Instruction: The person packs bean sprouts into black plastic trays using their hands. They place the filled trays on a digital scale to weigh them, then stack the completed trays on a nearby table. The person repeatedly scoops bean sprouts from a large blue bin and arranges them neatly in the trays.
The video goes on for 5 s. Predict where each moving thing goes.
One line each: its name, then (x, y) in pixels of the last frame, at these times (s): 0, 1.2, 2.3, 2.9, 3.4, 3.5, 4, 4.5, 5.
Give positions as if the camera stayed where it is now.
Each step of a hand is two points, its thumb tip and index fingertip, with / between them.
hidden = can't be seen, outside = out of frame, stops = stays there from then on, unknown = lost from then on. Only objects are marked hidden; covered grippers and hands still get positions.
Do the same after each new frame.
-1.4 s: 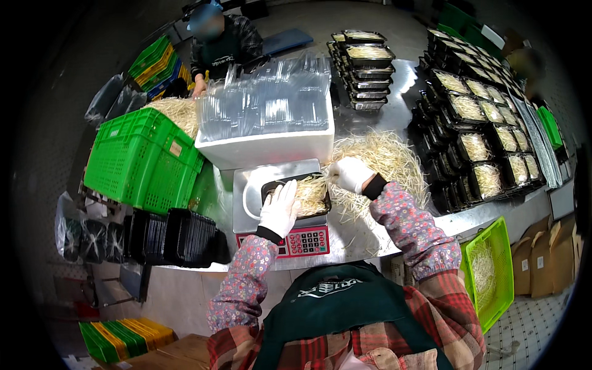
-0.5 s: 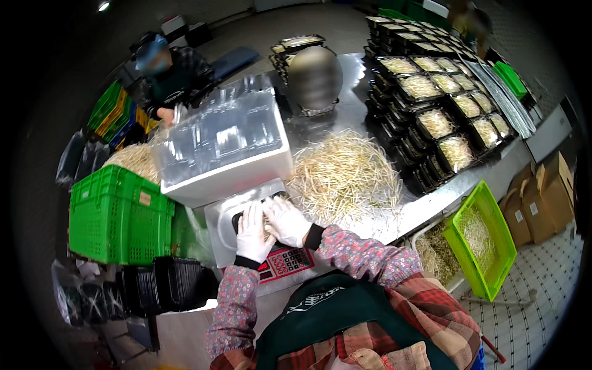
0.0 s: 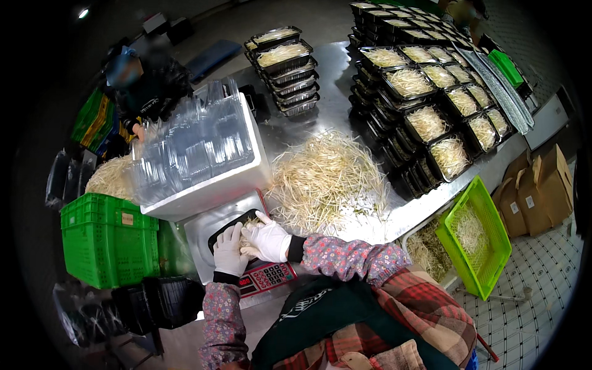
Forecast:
left hand: (252, 249)/(238, 224) (220, 255)/(198, 244) (198, 258)/(181, 245) (216, 256)/(199, 239) (254, 242)/(243, 221) (253, 246)/(237, 223) (235, 259)/(204, 244) (239, 246)/(233, 231) (247, 243)/(234, 225)
right hand: (248, 247)/(246, 229) (242, 237)/(240, 229) (259, 214)/(254, 208) (314, 203)/(309, 188) (272, 214)/(273, 210) (270, 207)/(269, 202) (252, 237)/(242, 224) (252, 228)/(240, 227) (213, 162)/(220, 157)

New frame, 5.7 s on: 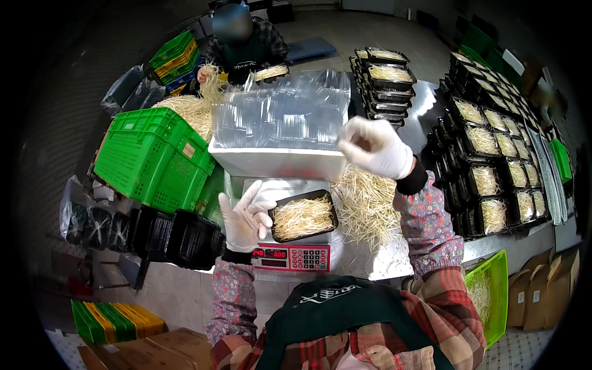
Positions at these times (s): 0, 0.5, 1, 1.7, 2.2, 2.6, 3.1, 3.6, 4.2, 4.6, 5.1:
black plastic tray: (302, 216) (307, 217) (307, 214) (305, 219) (318, 212) (401, 225) (495, 173) stops
black plastic tray: hidden hidden hidden hidden hidden hidden hidden (182, 233) (167, 227) (273, 208) (277, 210)
clear plastic lid: (303, 154) (305, 206) (307, 211) (305, 216) (316, 210) (399, 222) (496, 172) stops
bunch of bean sprouts: (368, 203) (368, 203) (368, 203) (368, 203) (368, 203) (368, 203) (368, 203) (368, 203) (368, 203) (368, 203) (400, 180)
left hand: (218, 195)/(262, 183) (276, 214)/(277, 201) (277, 202)/(278, 200) (286, 236)/(284, 232) (310, 219)/(311, 208) (378, 235)/(364, 201) (355, 217)/(355, 202) (202, 235)/(184, 232) (189, 233)/(181, 229) (291, 231)/(291, 207) (365, 207)/(374, 169)
right hand: (341, 146)/(346, 145) (337, 205)/(329, 187) (326, 190)/(327, 190) (336, 221)/(339, 214) (337, 240)/(348, 240) (412, 222)/(418, 221) (495, 180)/(494, 188) (460, 206)/(461, 201) (440, 195)/(439, 190) (435, 191)/(439, 185) (390, 206)/(391, 173)

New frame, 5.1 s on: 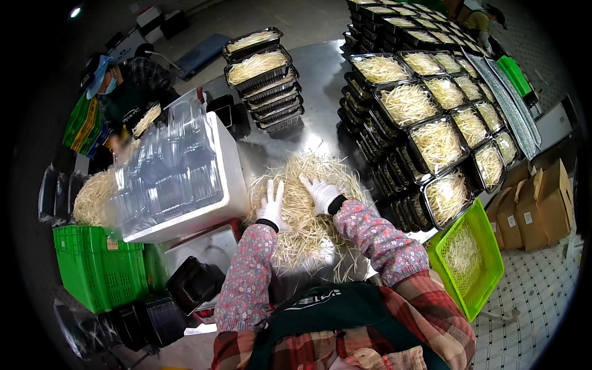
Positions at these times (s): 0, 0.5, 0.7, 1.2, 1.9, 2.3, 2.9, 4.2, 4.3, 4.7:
bunch of bean sprouts: (298, 208) (302, 204) (300, 214) (303, 216) (310, 218) (308, 234) (305, 240) (302, 214) (306, 216) (305, 233)
left hand: (288, 227)/(281, 182) (282, 220)/(278, 201) (279, 226)/(274, 211) (288, 253)/(284, 227) (298, 220)/(293, 204) (296, 207)/(292, 188) (304, 271)/(293, 242) (286, 226)/(281, 216) (283, 240)/(283, 229) (285, 266)/(279, 242)
right hand: (316, 213)/(304, 177) (323, 202)/(317, 178) (327, 202)/(321, 184) (327, 222)/(320, 198) (327, 176)/(332, 162) (300, 199)/(294, 185) (315, 271)/(307, 241) (327, 212)/(321, 200) (339, 208)/(337, 196) (322, 232)/(327, 209)

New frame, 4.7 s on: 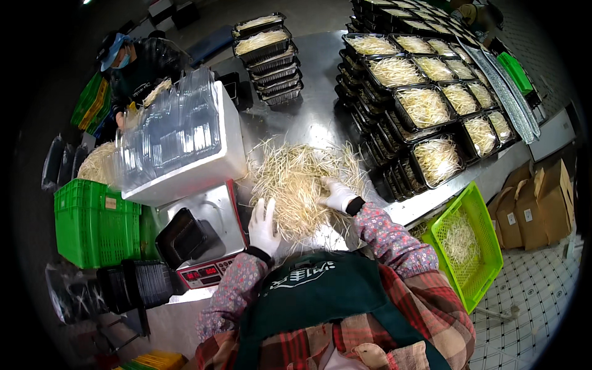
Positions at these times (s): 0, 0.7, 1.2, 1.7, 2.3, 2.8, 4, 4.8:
left hand: (275, 230)/(270, 202) (280, 217)/(277, 211) (266, 230)/(263, 221) (277, 211)/(275, 206) (276, 237)/(282, 235) (276, 239)/(280, 236) (292, 221)/(286, 180) (289, 233)/(289, 209)
right hand: (314, 198)/(321, 178) (318, 194)/(319, 185) (336, 190)/(334, 184) (315, 196)/(317, 185) (303, 176)/(296, 159) (344, 169)/(347, 153) (318, 212)/(305, 174) (310, 204)/(309, 182)

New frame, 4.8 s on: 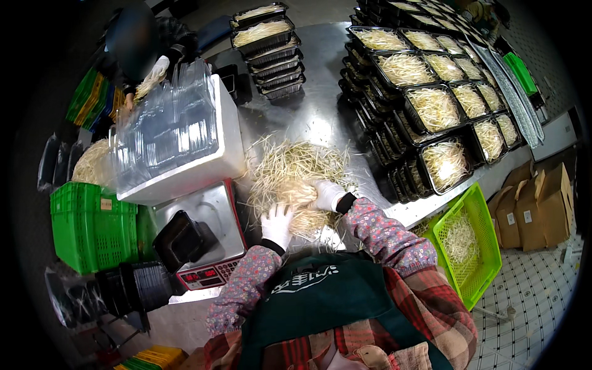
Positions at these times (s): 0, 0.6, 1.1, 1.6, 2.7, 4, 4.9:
black plastic tray: (180, 240) (180, 240) (180, 240) (189, 206) (205, 233) (204, 234) (201, 230)
bunch of bean sprouts: (300, 200) (291, 207) (293, 183) (253, 190) (205, 233) (204, 235) (208, 229)
left hand: (291, 232)/(291, 208) (294, 225)/(283, 219) (168, 264)/(153, 265) (182, 211)/(164, 201) (181, 238)/(167, 221) (198, 254)/(166, 231) (206, 243)/(193, 212)
right hand: (313, 203)/(313, 180) (301, 228)/(295, 190) (308, 197)/(307, 172) (272, 205)/(269, 176) (219, 220)/(206, 190) (209, 228)/(205, 220) (248, 242)/(242, 208)

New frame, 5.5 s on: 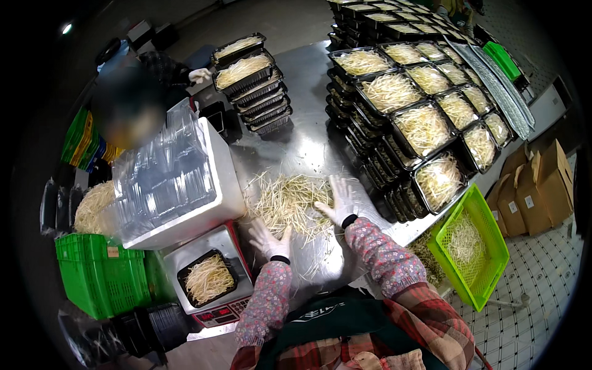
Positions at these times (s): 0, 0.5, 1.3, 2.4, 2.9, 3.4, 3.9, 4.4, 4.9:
small bunch of bean sprouts: (291, 203) (291, 210) (296, 208) (301, 245) (301, 243) (304, 239) (300, 249) (305, 231) (208, 270)
left hand: (291, 231)/(257, 220) (270, 224)/(245, 226) (294, 229)/(285, 208) (304, 278)/(278, 247) (296, 262)/(284, 233) (291, 266)/(292, 251) (302, 289)/(296, 276) (300, 312)/(297, 298) (195, 288)/(172, 274)
right hand: (313, 209)/(329, 179) (284, 170)/(288, 150) (309, 213)/(298, 202) (300, 218)/(296, 188) (319, 247)/(309, 228) (322, 227)/(322, 222) (310, 252)/(306, 233) (314, 238)/(313, 228) (220, 269)/(210, 259)

